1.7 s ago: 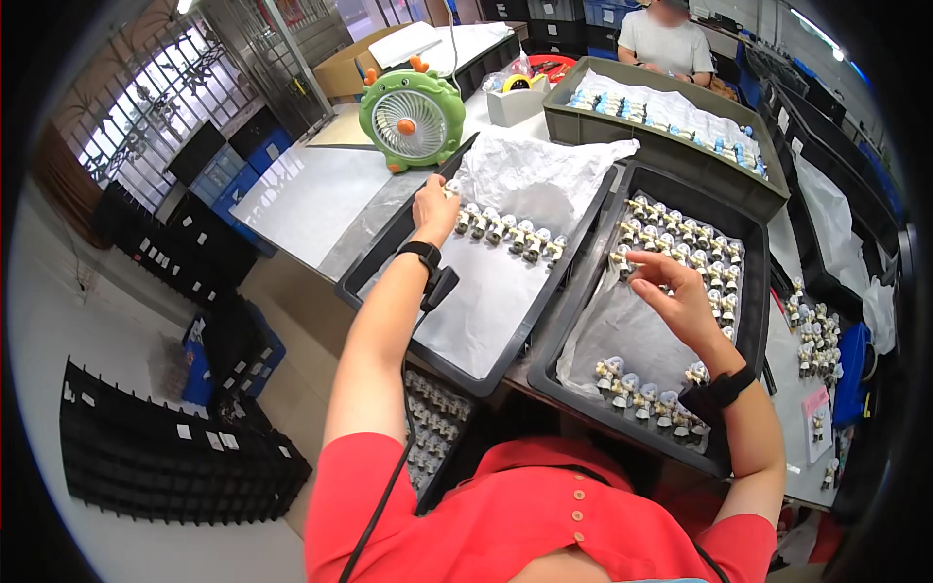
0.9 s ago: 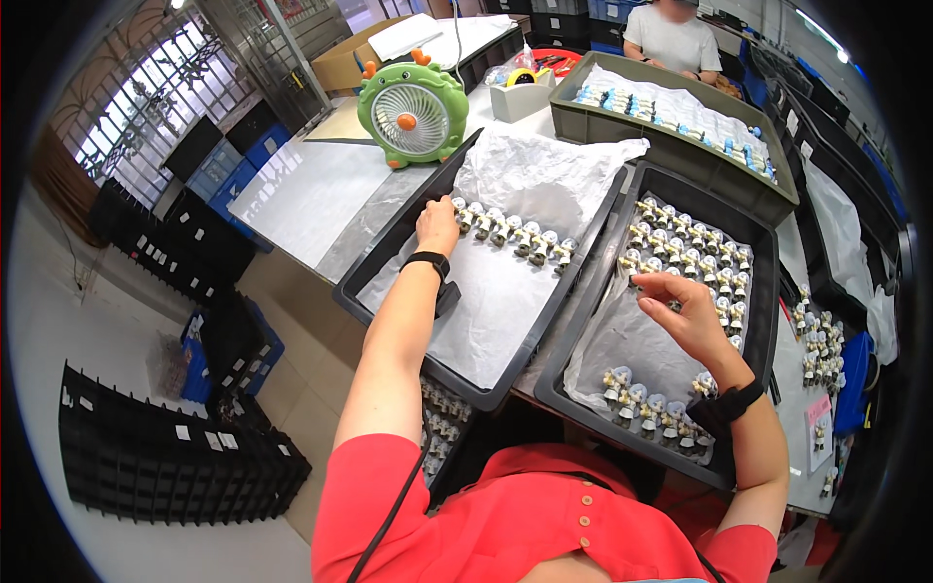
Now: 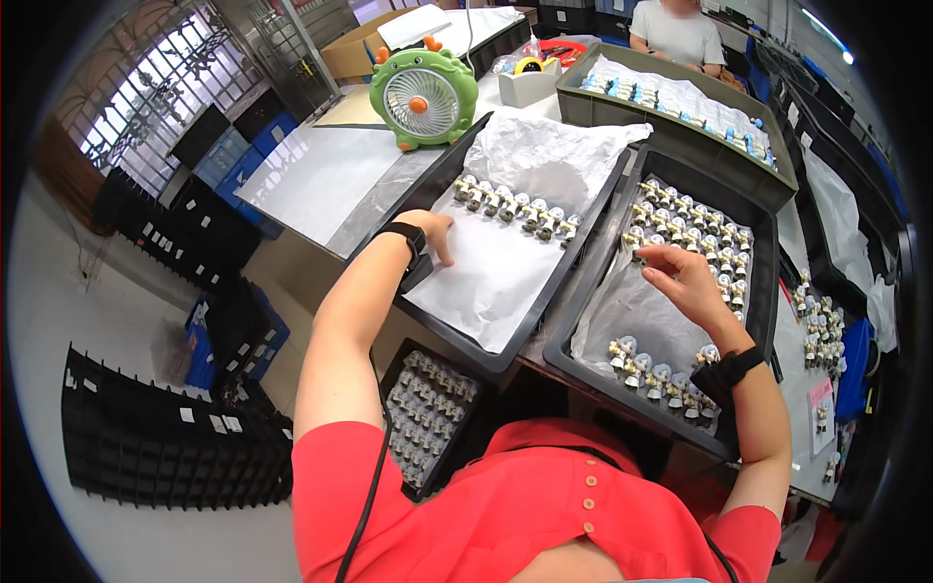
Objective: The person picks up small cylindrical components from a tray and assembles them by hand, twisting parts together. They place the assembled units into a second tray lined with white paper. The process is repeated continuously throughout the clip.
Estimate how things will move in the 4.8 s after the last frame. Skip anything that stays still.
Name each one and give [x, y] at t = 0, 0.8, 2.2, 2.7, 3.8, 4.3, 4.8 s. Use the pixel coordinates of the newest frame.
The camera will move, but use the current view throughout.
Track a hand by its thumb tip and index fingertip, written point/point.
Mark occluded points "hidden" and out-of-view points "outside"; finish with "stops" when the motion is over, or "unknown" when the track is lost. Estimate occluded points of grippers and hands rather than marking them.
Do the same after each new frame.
small white-haired figurine: hidden [728, 329] [721, 325] [631, 236] [626, 242] [641, 230] [653, 222]
left hand: [446, 267]/[446, 224] [632, 306]/[657, 260] [659, 307]/[671, 289] [637, 224]/[638, 211] [631, 231]/[637, 221] [679, 390]/[737, 374] [642, 212]/[634, 146]
right hand: [648, 272]/[642, 252] [723, 331]/[733, 314] [717, 327]/[726, 318] [636, 240]/[644, 214] [624, 274]/[632, 214] [630, 262]/[652, 202] [643, 257]/[665, 194]

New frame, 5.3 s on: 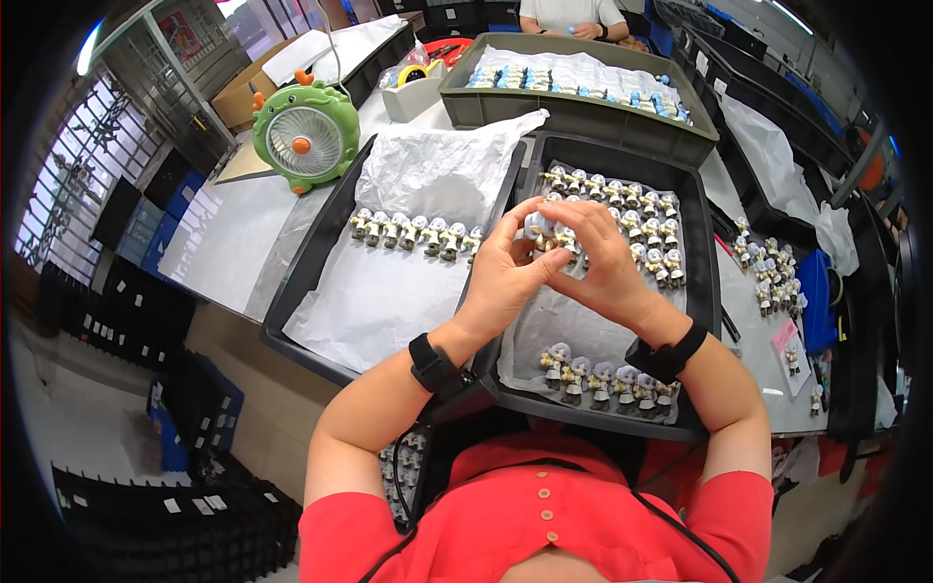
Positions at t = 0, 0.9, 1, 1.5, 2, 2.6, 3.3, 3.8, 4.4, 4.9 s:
small white-haired figurine: [541, 236] [551, 242] [544, 248] [542, 246] [543, 243] [547, 233] [472, 275] [480, 282] [473, 266] [514, 192]
left hand: [562, 255]/[543, 202] [536, 222]/[559, 213] [537, 225]/[562, 217] [522, 214]/[568, 215] [514, 208]/[567, 208] [524, 212]/[555, 207] [476, 276]/[471, 260] [485, 289]/[477, 268] [479, 270]/[468, 255] [505, 182]/[505, 184]
right hand: [547, 265]/[548, 211] [553, 276]/[558, 204] [550, 276]/[550, 211] [548, 284]/[559, 191] [545, 284]/[555, 192] [545, 276]/[557, 190] [565, 243]/[570, 180] [577, 238]/[576, 186] [536, 241]/[529, 225] [503, 197]/[493, 173]

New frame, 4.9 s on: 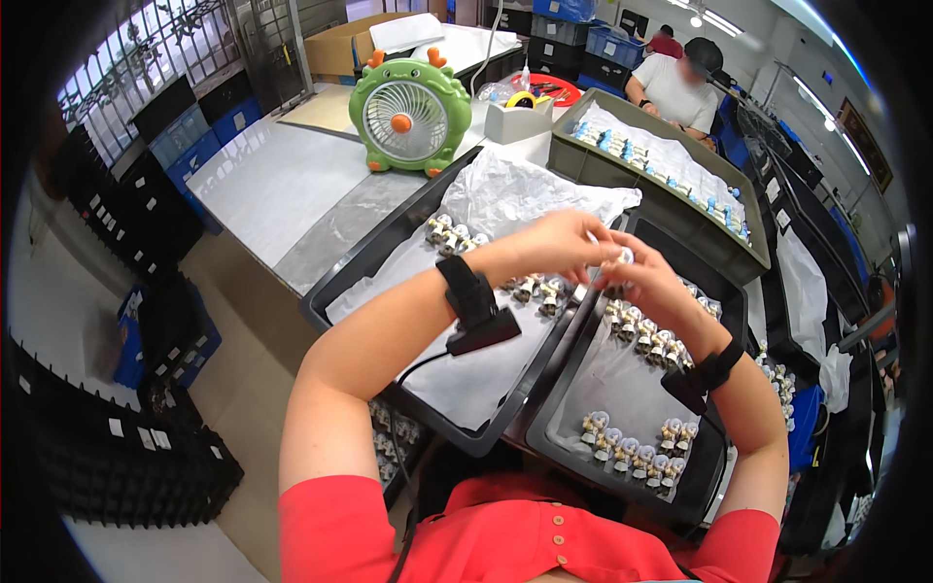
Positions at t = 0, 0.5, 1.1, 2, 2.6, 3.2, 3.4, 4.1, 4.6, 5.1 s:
small white-haired figurine: [617, 265] [641, 211] [605, 229] [528, 267] [530, 321] [534, 325] [504, 329] [509, 345] [522, 324] [536, 324]
white tissue paper sheet: [525, 197] [547, 216] [533, 229] [447, 296] [444, 294] [438, 285] [433, 279] [436, 282] [435, 273] [431, 282]
left hand: [617, 255]/[608, 253] [498, 151]/[478, 142] [514, 84]/[520, 77] [463, 408]/[478, 379] [471, 390]/[494, 382] [546, 337]/[533, 320] [522, 327]/[516, 320] [522, 354]/[527, 323] [533, 325]/[531, 307] [550, 318]/[548, 311]
right hand: [609, 267]/[599, 238] [634, 192]/[625, 205] [543, 324]/[533, 320] [512, 258]/[510, 251] [534, 332]/[526, 312] [556, 302]/[551, 304] [515, 347]/[524, 343] [464, 422]/[489, 415] [470, 419]/[475, 411] [470, 419]/[468, 408]

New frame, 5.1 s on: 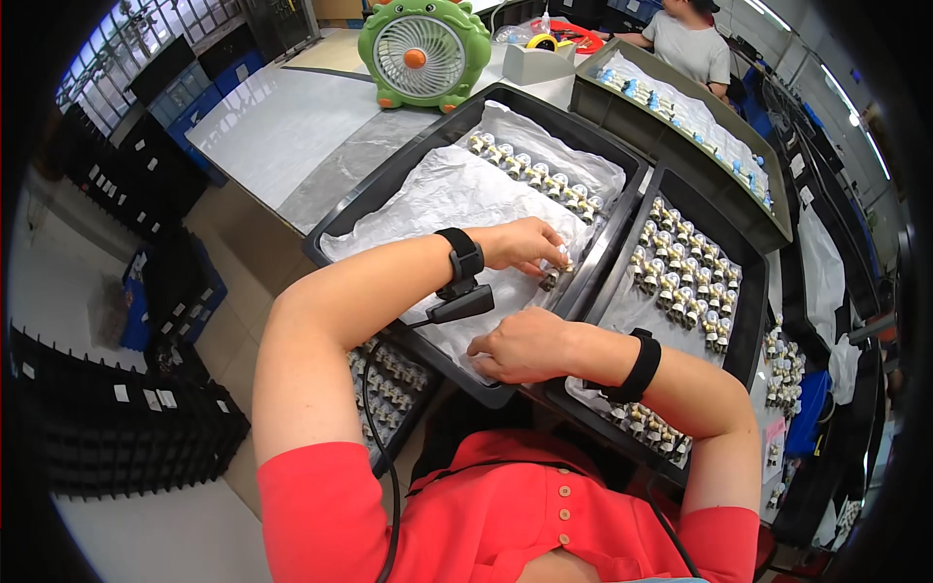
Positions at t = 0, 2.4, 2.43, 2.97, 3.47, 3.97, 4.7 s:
white tissue paper sheet: [445, 216] [470, 259] [469, 258] [468, 233] stops
small white-haired figurine: [612, 383] [612, 383] [612, 383] [612, 383] [598, 377] [694, 280] [705, 261]
left hand: [567, 262]/[565, 255] [457, 219]/[447, 196] [454, 221]/[446, 196] [423, 252]/[439, 196] [691, 290]/[696, 269] [669, 225]/[673, 227] [675, 278]/[675, 214]
right hand: [482, 367]/[479, 355] [510, 348]/[506, 328] [515, 349]/[510, 329] [660, 322]/[655, 292] [595, 399]/[584, 357] [681, 303]/[676, 249] [652, 287]/[699, 231]

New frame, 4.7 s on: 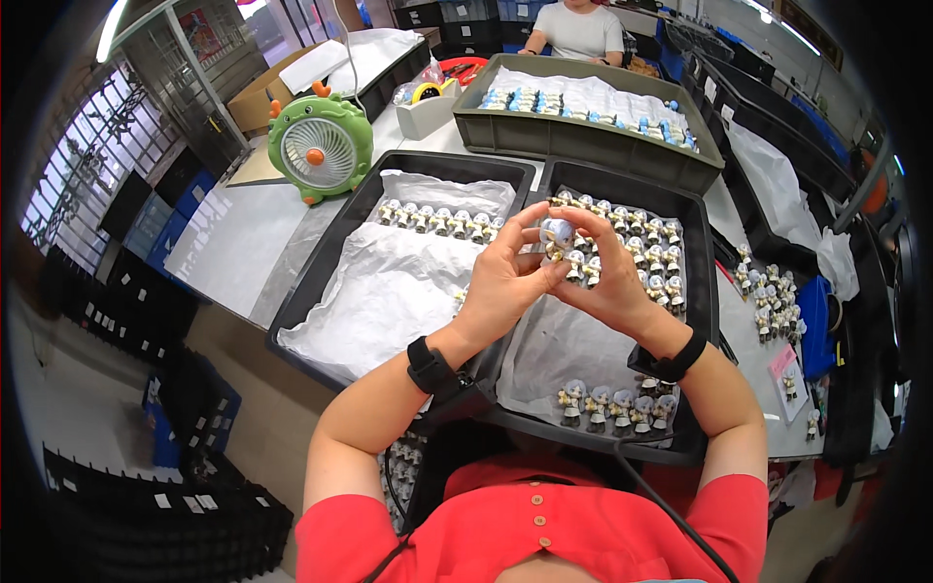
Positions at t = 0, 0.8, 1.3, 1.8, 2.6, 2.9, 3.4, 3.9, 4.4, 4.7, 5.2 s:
small white-haired figurine: [555, 240] [552, 246] [560, 244] [556, 259] [551, 258] [554, 256] [548, 255] [432, 289] [449, 295] stops
small white-haired figurine: [573, 399] [573, 399] [573, 399] [573, 399] [573, 399] [573, 399] [573, 399] [573, 399] [573, 399] [573, 399] [554, 333]
left hand: [563, 265]/[545, 205] [565, 269]/[550, 213] [543, 242]/[557, 218] [547, 241]/[571, 226] [536, 238]/[574, 220] [534, 229]/[571, 220] [544, 244]/[555, 202] [443, 282]/[434, 260] [457, 290]/[452, 272] [448, 275]/[438, 257] [565, 263]/[574, 246]
right hand: [548, 283]/[565, 212] [546, 287]/[559, 218] [556, 283]/[575, 209] [551, 292]/[570, 214] [545, 300]/[569, 205] [548, 297]/[562, 218] [553, 288]/[561, 219] [559, 272]/[553, 239] [554, 298]/[547, 278] [569, 379]/[553, 356] [563, 343]/[551, 310]

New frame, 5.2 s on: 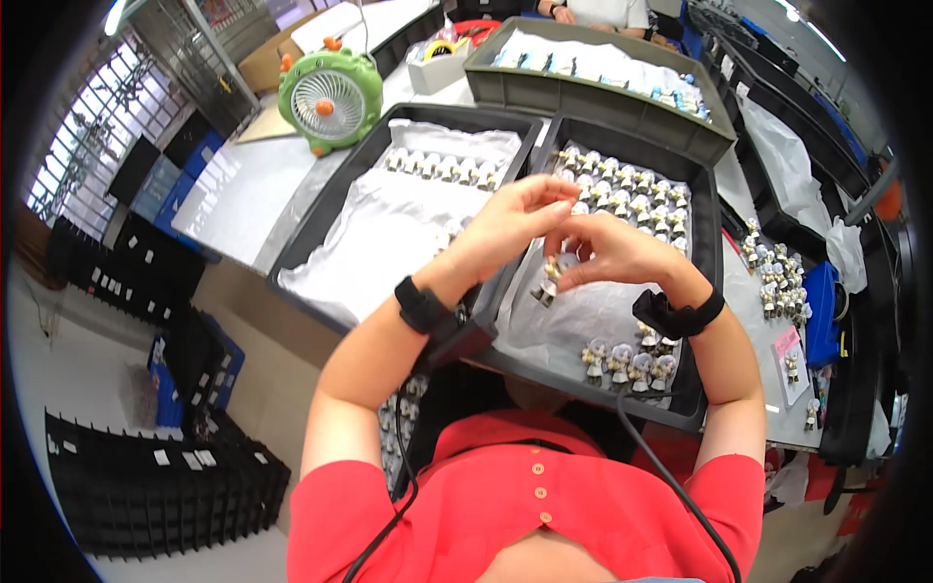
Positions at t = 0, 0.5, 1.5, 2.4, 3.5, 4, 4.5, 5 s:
small white-haired figurine: [554, 277] [562, 205] [564, 191] [563, 190] [556, 194] [553, 191] [563, 192] [546, 187]
left hand: [568, 206]/[579, 193] [547, 187]/[561, 164] [549, 187]/[557, 161] [571, 209]/[563, 170] [536, 178]/[569, 171] [535, 178]/[564, 167] [569, 216]/[568, 165] [563, 212]/[551, 163]
right hand: [564, 290]/[554, 257] [566, 227]/[568, 177] [556, 240]/[576, 160] [567, 224]/[568, 158] [550, 243]/[581, 148] [552, 239]/[581, 149] [563, 224]/[580, 150] [561, 221]/[564, 168]

